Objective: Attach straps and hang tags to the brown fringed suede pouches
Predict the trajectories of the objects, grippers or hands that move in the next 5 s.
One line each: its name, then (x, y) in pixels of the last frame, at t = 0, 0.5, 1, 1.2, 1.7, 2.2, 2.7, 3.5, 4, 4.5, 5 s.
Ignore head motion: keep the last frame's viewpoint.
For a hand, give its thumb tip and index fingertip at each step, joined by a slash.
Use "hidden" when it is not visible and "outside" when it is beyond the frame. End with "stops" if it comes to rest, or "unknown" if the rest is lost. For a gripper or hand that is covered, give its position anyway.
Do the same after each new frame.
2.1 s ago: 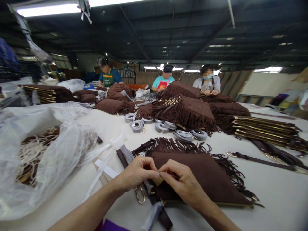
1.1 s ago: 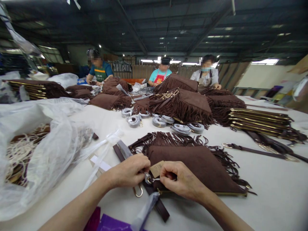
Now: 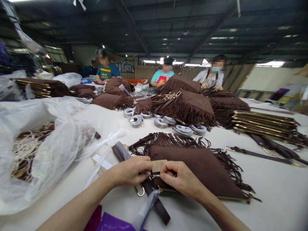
kraft paper hang tag: (159, 166) (157, 163) (157, 164) (157, 163) (156, 162) (156, 160) (156, 161) (154, 161) (154, 161) (155, 161) (153, 167)
left hand: (143, 175)/(145, 177) (147, 169)/(146, 172) (145, 170)/(147, 173) (142, 171)/(150, 175) (143, 175)/(145, 173) (140, 171)/(144, 171) (139, 172)/(145, 172) (140, 170)/(146, 170) (142, 171)/(144, 173) (142, 163)/(143, 167) (151, 161)/(150, 164)
right hand: (165, 176)/(168, 181) (164, 173)/(164, 180) (164, 171)/(164, 178) (163, 171)/(163, 178) (162, 172)/(163, 178) (161, 171)/(161, 177) (158, 171)/(155, 177) (150, 169)/(151, 176) (152, 167)/(154, 174) (156, 161)/(155, 168) (152, 162)/(151, 167)

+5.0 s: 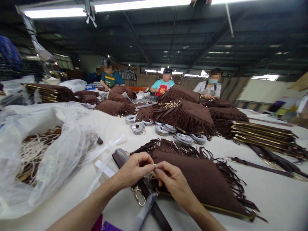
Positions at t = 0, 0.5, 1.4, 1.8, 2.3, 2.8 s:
kraft paper hang tag: (155, 175) (156, 176) (159, 175) (166, 174) (160, 176) (142, 147)
left hand: (153, 169)/(153, 172) (149, 175)/(150, 181) (149, 170)/(149, 169) (152, 169)/(149, 169) (159, 181)/(157, 182) (142, 151)/(136, 148)
right hand: (154, 169)/(153, 175) (155, 167)/(155, 173) (163, 182)/(159, 183) (166, 175)/(166, 181) (163, 172)/(158, 177) (161, 182)/(160, 178)

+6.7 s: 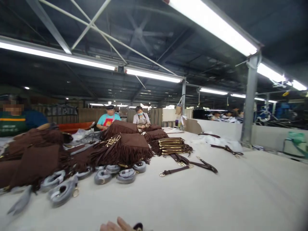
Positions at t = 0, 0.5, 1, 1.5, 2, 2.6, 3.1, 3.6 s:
dark brown strap with gold clasps: hidden (169, 172) (181, 162) hidden hidden hidden hidden hidden
brown fringed suede pouch: hidden hidden hidden (99, 163) (99, 163) (99, 163) (96, 170) (103, 152)
coiled strap in grey wrap: (126, 176) (126, 176) (126, 176) (123, 180) (131, 191) (111, 200) (118, 199) (120, 206)
coiled strap in grey wrap: (103, 176) (103, 176) (103, 176) (103, 176) (103, 176) (100, 181) (90, 188) (90, 188)
coiled strap in grey wrap: (63, 191) (63, 191) (63, 191) (63, 191) (63, 191) (63, 191) outside outside

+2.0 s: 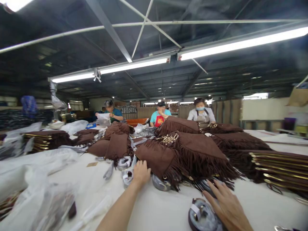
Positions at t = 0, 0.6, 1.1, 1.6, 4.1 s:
brown fringed suede pouch: (158, 159) (158, 159) (154, 165) (160, 148) hidden
coiled strap in grey wrap: (203, 217) (177, 219) (186, 221) outside outside
coiled strap in grey wrap: (161, 183) (160, 182) (152, 191) stops
coiled strap in grey wrap: (128, 178) (128, 178) outside outside hidden
left hand: (148, 169)/(145, 163) (157, 179)/(150, 157) (151, 174)/(153, 175) (156, 148)/(154, 145) (146, 173)/(146, 174)
right hand: (206, 193)/(203, 187) (171, 201)/(177, 214) (182, 190)/(185, 200) (188, 189)/(185, 186) unknown

